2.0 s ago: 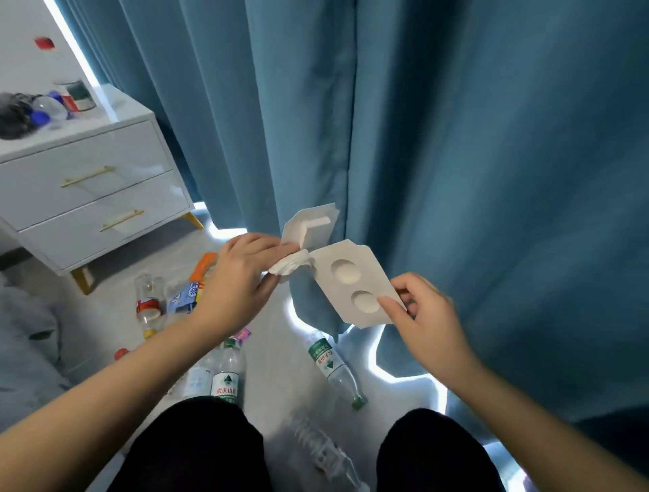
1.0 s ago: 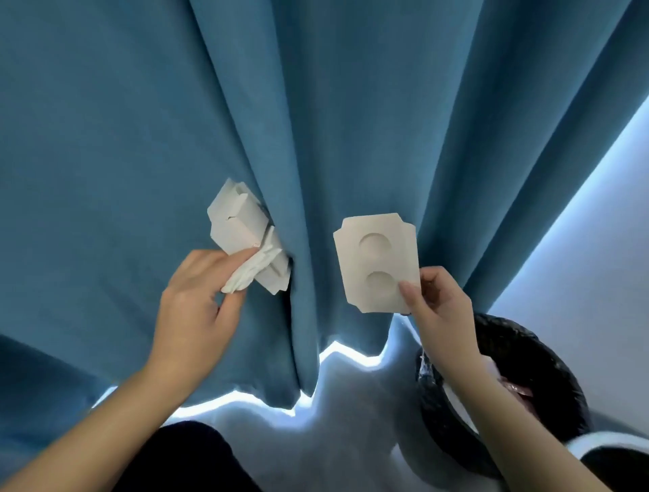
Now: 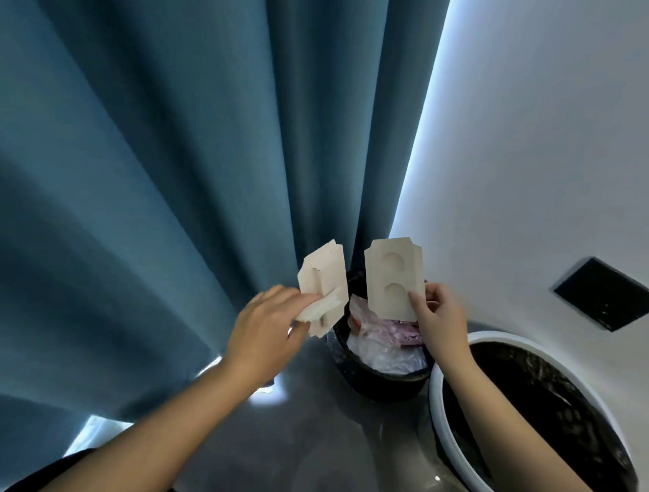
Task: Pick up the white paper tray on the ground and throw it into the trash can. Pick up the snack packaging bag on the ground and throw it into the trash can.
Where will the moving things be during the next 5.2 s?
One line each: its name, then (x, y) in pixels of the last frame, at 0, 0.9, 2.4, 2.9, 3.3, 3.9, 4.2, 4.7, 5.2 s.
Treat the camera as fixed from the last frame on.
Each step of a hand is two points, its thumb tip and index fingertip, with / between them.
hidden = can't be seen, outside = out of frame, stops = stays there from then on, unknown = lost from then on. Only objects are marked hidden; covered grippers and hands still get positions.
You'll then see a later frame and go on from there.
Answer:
white paper tray with two round dimples: (393, 279) (402, 331) hidden hidden hidden hidden hidden hidden hidden
folded white paper tray with tissue: (323, 287) (369, 317) hidden hidden hidden hidden hidden hidden hidden
left hand: (300, 319)/(319, 303) (372, 324)/(362, 275) outside outside outside outside outside outside outside
right hand: (411, 291)/(412, 295) (412, 323)/(429, 285) outside outside outside outside outside outside outside

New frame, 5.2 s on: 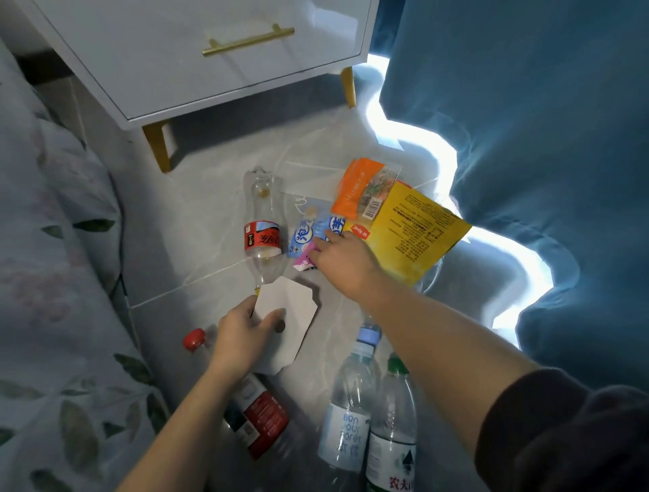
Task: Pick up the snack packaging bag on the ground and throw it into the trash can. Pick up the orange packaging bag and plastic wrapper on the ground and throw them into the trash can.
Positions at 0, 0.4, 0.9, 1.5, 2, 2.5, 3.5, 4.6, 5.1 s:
white paper card with a hole: (284, 322) (277, 313) (464, 211) hidden hidden hidden hidden hidden hidden
blue snack bag: (312, 235) (317, 241) outside hidden hidden hidden hidden hidden hidden
small pink wrapper: (306, 257) (308, 250) outside hidden hidden hidden hidden hidden hidden
left hand: (278, 307)/(277, 308) (273, 301)/(268, 298) (467, 205)/(441, 209) unknown
right hand: (326, 256)/(314, 245) (344, 254)/(324, 243) outside unknown

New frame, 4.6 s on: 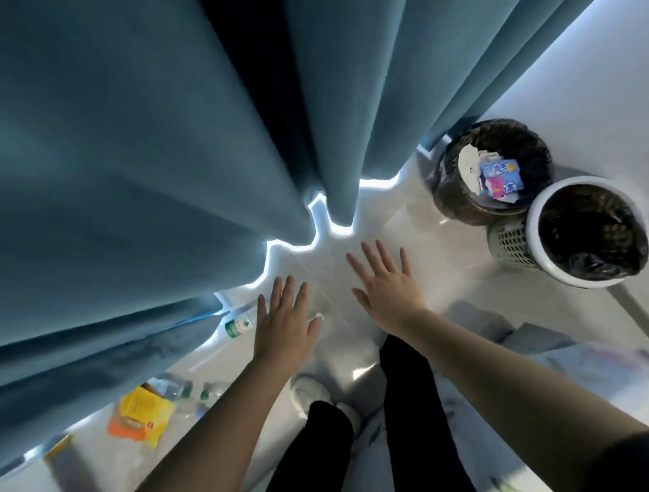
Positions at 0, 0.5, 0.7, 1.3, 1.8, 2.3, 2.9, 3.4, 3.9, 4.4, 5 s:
orange packaging bag: (127, 427) (127, 427) (127, 427) (127, 427) (127, 427) (127, 427) (127, 427) (118, 431) (93, 440) outside outside
translucent white plastic wrapper: hidden hidden hidden hidden hidden (97, 484) (97, 484) (112, 468) (82, 489) outside outside
left hand: (319, 311)/(305, 278) (217, 445)/(197, 416) (205, 478)/(183, 453) outside outside outside (147, 453)/(117, 454) (138, 455)/(125, 449) (98, 481)/(102, 474) outside outside
right hand: (352, 285)/(350, 249) (256, 394)/(246, 356) (225, 425)/(212, 390) outside/(133, 482) outside (111, 482)/(101, 461) (146, 421)/(123, 412) (130, 438)/(120, 436) (106, 439)/(89, 441) outside outside

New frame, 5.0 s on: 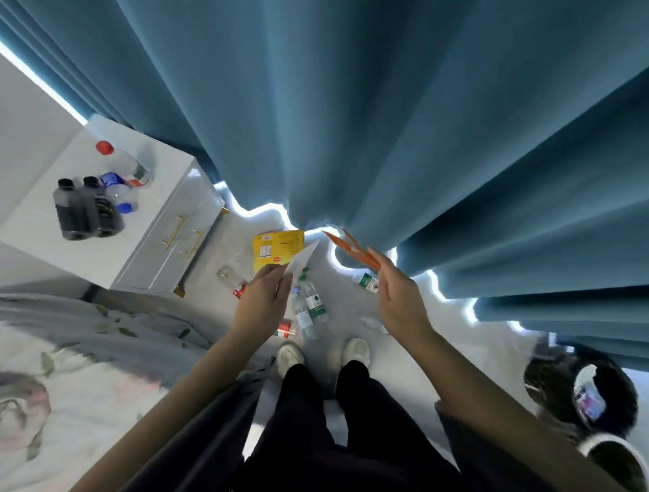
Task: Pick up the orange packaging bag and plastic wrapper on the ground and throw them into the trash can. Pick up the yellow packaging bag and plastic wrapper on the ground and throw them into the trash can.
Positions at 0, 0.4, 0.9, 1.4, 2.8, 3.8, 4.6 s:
orange packaging bag: (353, 251) (483, 270) outside outside (601, 402) (591, 397) (591, 397)
translucent white plastic wrapper: (301, 260) (421, 273) (644, 366) outside (598, 383) (587, 382) (587, 382)
left hand: (286, 273)/(290, 281) (390, 274)/(392, 283) (594, 349)/(583, 368) outside (585, 393)/(588, 385) outside outside
right hand: (383, 272)/(369, 246) (508, 300)/(501, 268) outside outside (593, 407)/(593, 402) outside outside

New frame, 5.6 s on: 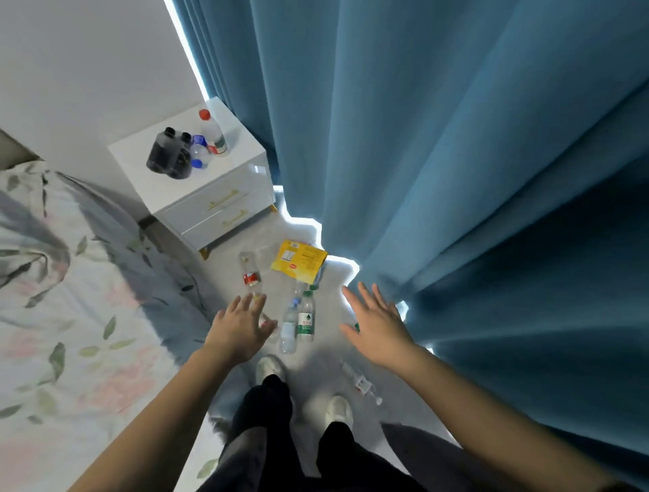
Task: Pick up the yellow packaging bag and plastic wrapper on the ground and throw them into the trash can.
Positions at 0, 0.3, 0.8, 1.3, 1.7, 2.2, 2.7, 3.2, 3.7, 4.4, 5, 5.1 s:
yellow packaging bag: (299, 261) (299, 261) (299, 261) (298, 261) (302, 263) (307, 256) (298, 269) (337, 325) (461, 430) outside outside outside
clear plastic wrapper: hidden hidden (262, 243) (270, 249) (272, 255) (261, 255) (273, 263) (293, 278) (385, 369) (521, 427) outside outside
left hand: (276, 317)/(263, 290) (247, 260)/(241, 245) (257, 259)/(253, 249) (270, 269)/(267, 250) (268, 263)/(270, 261) (258, 266)/(257, 262) (238, 254)/(240, 247) (264, 292)/(269, 290) (352, 385)/(355, 380) (491, 417)/(493, 416) outside outside
right hand: (343, 321)/(345, 285) (301, 269)/(306, 246) (297, 265)/(306, 250) (303, 266)/(313, 245) (312, 257)/(319, 251) (317, 253)/(318, 254) (313, 271)/(313, 273) (356, 339)/(356, 339) (487, 470)/(486, 468) outside outside outside

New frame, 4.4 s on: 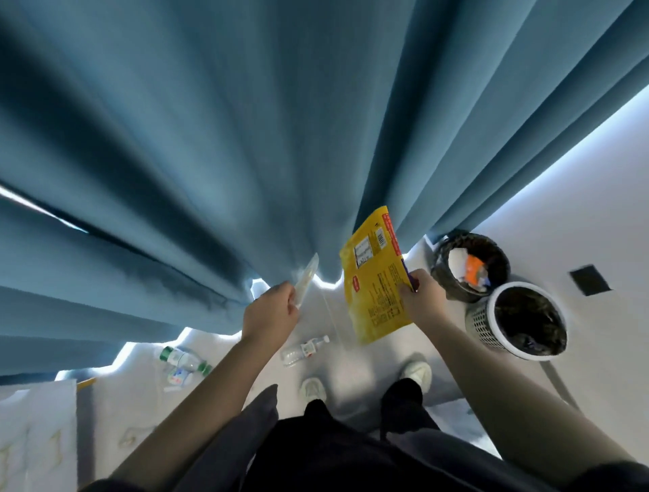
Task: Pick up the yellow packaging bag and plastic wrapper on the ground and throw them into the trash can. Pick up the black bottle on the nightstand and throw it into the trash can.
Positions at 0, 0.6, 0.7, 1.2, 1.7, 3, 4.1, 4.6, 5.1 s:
yellow packaging bag: (376, 275) (518, 255) (526, 252) (488, 246) (480, 251) (480, 251) (480, 251) hidden hidden
clear plastic wrapper: (305, 280) (469, 238) (481, 235) (469, 244) (489, 254) (467, 268) (467, 268) hidden hidden
left hand: (287, 302)/(289, 299) (456, 253)/(457, 252) (466, 248)/(468, 248) (457, 253)/(459, 252) (470, 259)/(476, 256) (488, 261)/(477, 249) (282, 452)/(241, 416) outside/(133, 491) outside
right hand: (405, 284)/(402, 283) (548, 261)/(544, 260) (552, 258)/(551, 258) (505, 258)/(505, 258) (507, 270)/(514, 258) (513, 271)/(516, 253) (318, 378)/(296, 338) (223, 394)/(193, 367) (123, 415)/(81, 401)

